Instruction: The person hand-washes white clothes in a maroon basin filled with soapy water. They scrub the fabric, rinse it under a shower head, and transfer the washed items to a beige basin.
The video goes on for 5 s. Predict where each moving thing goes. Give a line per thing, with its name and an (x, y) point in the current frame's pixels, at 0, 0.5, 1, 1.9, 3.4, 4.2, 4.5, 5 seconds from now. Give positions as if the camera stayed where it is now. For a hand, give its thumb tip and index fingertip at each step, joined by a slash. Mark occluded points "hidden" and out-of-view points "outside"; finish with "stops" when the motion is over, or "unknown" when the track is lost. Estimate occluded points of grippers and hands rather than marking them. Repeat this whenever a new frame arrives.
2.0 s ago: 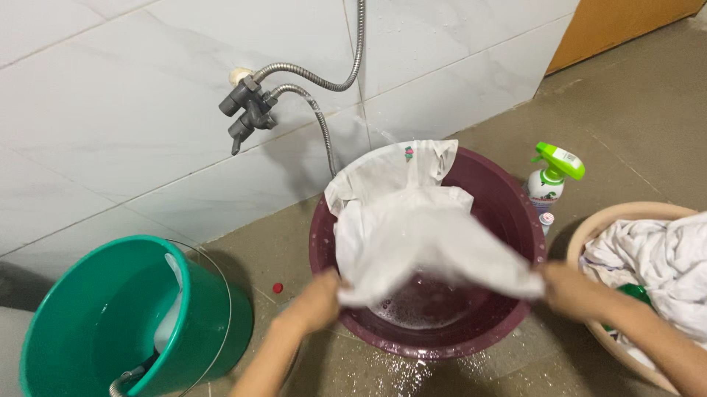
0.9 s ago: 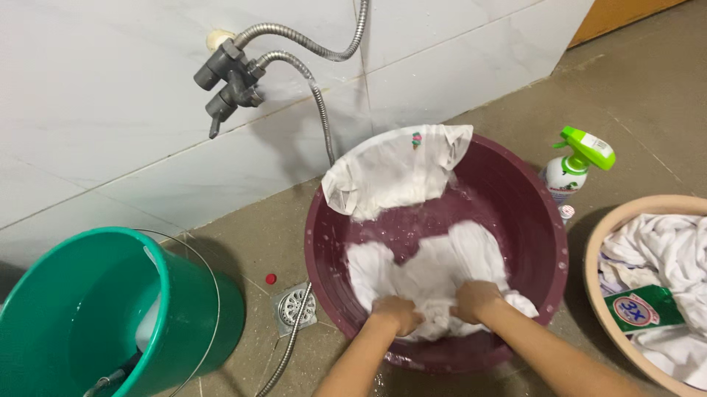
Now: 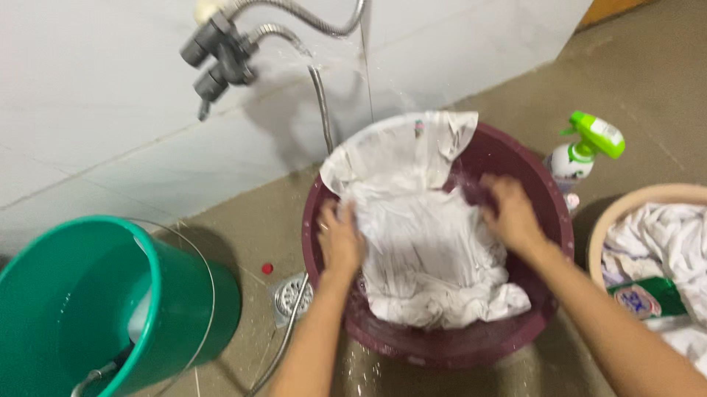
wet white T-shirt: (429, 256) (421, 262) (425, 243) (423, 254) (437, 264) (431, 264) (444, 262) (427, 284)
left hand: (351, 234)/(347, 207) (387, 276)/(368, 252) (339, 222)/(323, 208) (379, 295)/(384, 274) (420, 347)/(414, 331) (416, 335)/(405, 307) (440, 310)/(436, 267) (555, 257)/(552, 207)
right hand: (486, 212)/(485, 183) (472, 272)/(466, 234) (521, 189)/(528, 163) (473, 294)/(451, 265) (462, 329)/(468, 319) (470, 297)/(463, 275) (562, 246)/(572, 209) (554, 237)/(551, 203)

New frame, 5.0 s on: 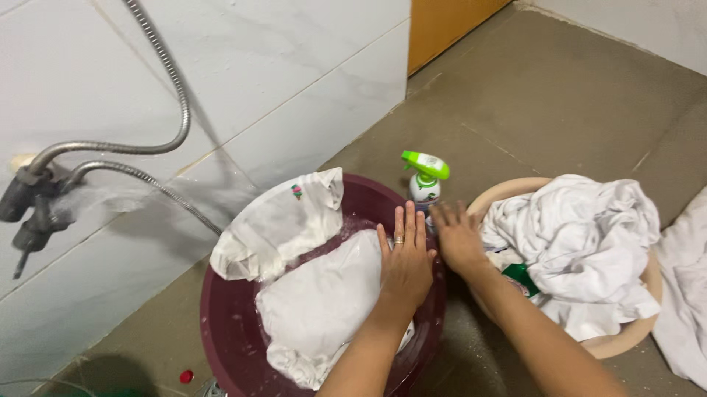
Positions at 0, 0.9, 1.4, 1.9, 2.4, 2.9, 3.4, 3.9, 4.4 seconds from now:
small white bottle with red ring: (430, 224) (418, 221) (348, 268) (339, 283) (329, 284) (329, 293) (333, 293) (416, 264) (493, 185)
gray faucet lever: (21, 265) (21, 265) (21, 265) (21, 265) (21, 265) (21, 265) (21, 265) (21, 265) (40, 246)
left hand: (435, 253)/(418, 213) (431, 231)/(416, 198) (305, 301)/(287, 258) (275, 340)/(257, 302) (277, 340)/(256, 301) (278, 341)/(258, 300) (283, 341)/(264, 300) (191, 303)/(135, 279) (113, 288)/(57, 241)
right hand: (444, 233)/(434, 206) (422, 224)/(424, 196) (362, 287)/(355, 255) (358, 297)/(348, 270) (351, 297)/(342, 273) (350, 305)/(340, 280) (342, 311)/(336, 281) (413, 287)/(412, 256) (470, 196)/(491, 176)

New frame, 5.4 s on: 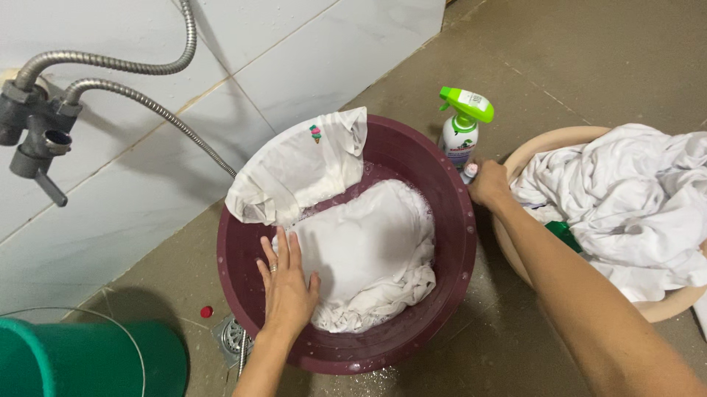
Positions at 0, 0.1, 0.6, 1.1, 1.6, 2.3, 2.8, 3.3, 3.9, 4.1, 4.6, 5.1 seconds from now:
wet white T-shirt: (362, 254) (362, 254) (359, 256) (369, 270) (366, 273) (367, 270) (366, 270) (363, 272) (369, 288) (352, 285) (322, 244) (207, 150)
small white bottle with red ring: (468, 174) (470, 172) (489, 182) stops
left hand: (313, 276)/(289, 230) (314, 282)/(304, 246) (366, 316)/(349, 305) (359, 300)/(351, 283) (348, 297)/(341, 281) (346, 300)/(332, 267) (345, 309)/(323, 260) (332, 277)/(308, 244) (347, 264)/(351, 261) (321, 249)/(333, 244) (125, 193)/(139, 168) unknown
right hand: (457, 181)/(470, 170) (461, 179)/(471, 164) (397, 308)/(389, 280) (389, 281)/(390, 263) (391, 272)/(405, 274) (399, 285)/(397, 247) (399, 284)/(395, 248) (405, 273)/(395, 241) (380, 262)/(358, 222) (370, 268)/(360, 247) (382, 166)/(390, 146) outside

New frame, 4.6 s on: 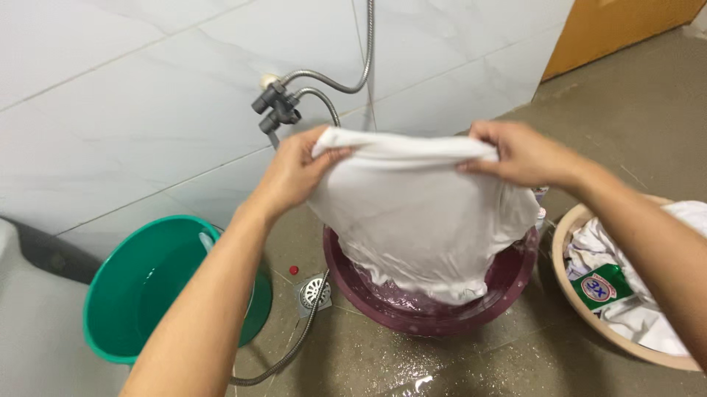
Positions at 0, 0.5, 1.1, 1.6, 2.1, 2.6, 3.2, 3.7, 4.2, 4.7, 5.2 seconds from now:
wet white T-shirt: (418, 212) (397, 140) (419, 176) (416, 168) (418, 167) (438, 231) (411, 207) (434, 233) (405, 227) (403, 235) (412, 241)
left hand: (348, 153)/(350, 145) (299, 68)/(299, 71) (309, 131)/(292, 116) (312, 123)/(307, 129) (272, 82)/(283, 119) (426, 162)/(424, 153) (440, 256)/(414, 212) (435, 231)/(420, 200) (357, 213)/(369, 211) (367, 221)/(378, 207) (379, 224)/(404, 221)
right hand: (464, 171)/(469, 162) (482, 68)/(506, 49) (514, 100)/(520, 81) (528, 81)/(524, 67) (528, 70)/(522, 59) (420, 144)/(414, 154) (386, 146)/(386, 134) (466, 236)/(476, 202) (439, 245)/(434, 220) (429, 252)/(425, 236) (418, 229)/(425, 221)

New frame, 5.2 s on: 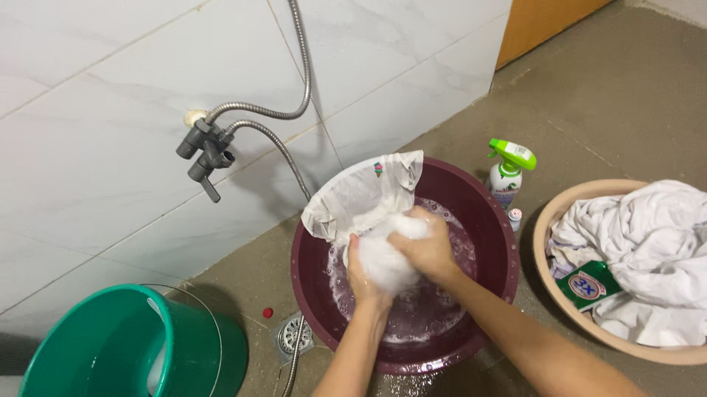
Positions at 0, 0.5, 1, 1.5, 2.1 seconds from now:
wet white T-shirt: (389, 251) (383, 270) (377, 255) (399, 291) (420, 294)
left hand: (350, 239)/(378, 229) (366, 249)/(389, 242) (341, 251)/(364, 237) (381, 238)/(405, 246) (441, 290)/(460, 269)
right hand: (393, 239)/(399, 229) (376, 274)/(386, 256) (375, 260)/(382, 223) (384, 313)/(378, 280) (401, 354)/(402, 346)

